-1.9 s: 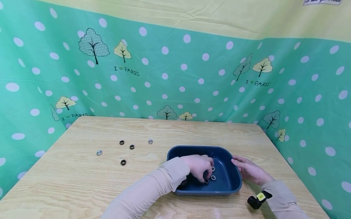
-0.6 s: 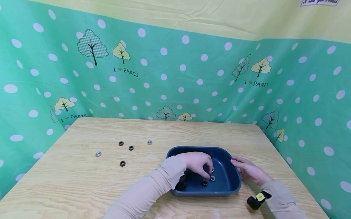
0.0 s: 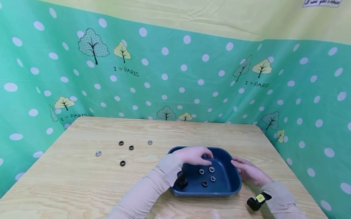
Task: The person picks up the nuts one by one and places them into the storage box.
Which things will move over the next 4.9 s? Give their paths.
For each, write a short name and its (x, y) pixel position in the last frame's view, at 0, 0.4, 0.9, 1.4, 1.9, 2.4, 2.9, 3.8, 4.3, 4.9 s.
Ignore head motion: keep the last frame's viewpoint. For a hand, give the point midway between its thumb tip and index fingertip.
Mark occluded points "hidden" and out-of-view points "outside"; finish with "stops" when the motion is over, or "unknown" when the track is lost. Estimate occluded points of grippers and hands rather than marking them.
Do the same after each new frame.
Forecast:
left hand: (211, 164) (208, 160) (201, 158) (186, 159) (169, 159) (154, 162) (133, 163) (118, 165) stops

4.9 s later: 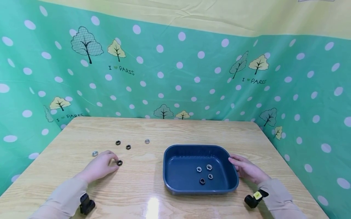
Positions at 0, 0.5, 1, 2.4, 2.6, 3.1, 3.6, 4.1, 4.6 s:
black hex nut: (120, 163) (120, 163) (120, 163) (120, 163) (120, 163) (120, 162) (121, 159) (125, 157) (128, 156)
left hand: (115, 167) (115, 167) (115, 167) (116, 167) (116, 167) (116, 165) (117, 162) (121, 159) (125, 159)

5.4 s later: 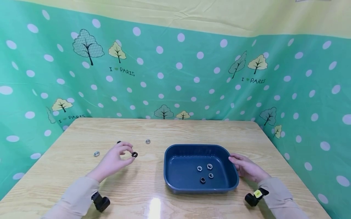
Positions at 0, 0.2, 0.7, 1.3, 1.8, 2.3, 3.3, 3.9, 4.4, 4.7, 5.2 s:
black hex nut: (134, 155) (135, 154) (139, 152) (152, 147) (160, 143) (174, 138) (194, 134) (195, 136) (199, 139) (201, 143) (202, 147)
left hand: (131, 158) (131, 158) (136, 155) (148, 151) (157, 146) (171, 141) (192, 137) (193, 139) (197, 142) (199, 145) (201, 150)

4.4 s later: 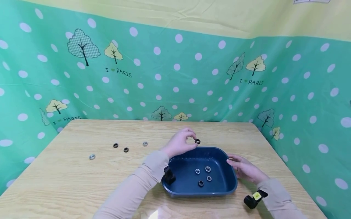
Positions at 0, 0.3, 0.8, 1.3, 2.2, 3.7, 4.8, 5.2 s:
black hex nut: (197, 141) (199, 145) (200, 150) (203, 159) (214, 178) (211, 189) stops
left hand: (195, 144) (197, 147) (199, 153) (202, 162) (212, 179) (209, 189) (208, 190) (211, 188)

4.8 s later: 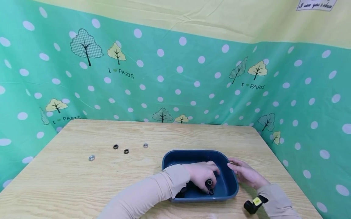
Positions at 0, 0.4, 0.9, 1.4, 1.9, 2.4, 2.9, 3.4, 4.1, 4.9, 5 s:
left hand: (209, 193) (212, 191) (213, 183) (214, 174) (210, 166) (194, 160) (182, 162) (166, 164) (152, 172) (136, 169) (134, 169)

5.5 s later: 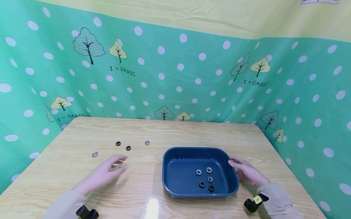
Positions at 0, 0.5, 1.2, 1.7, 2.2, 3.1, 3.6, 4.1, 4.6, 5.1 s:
left hand: (123, 163) (107, 160) (91, 154) (89, 154) (88, 155) (90, 156) (89, 157) (89, 158) (88, 157) (89, 154)

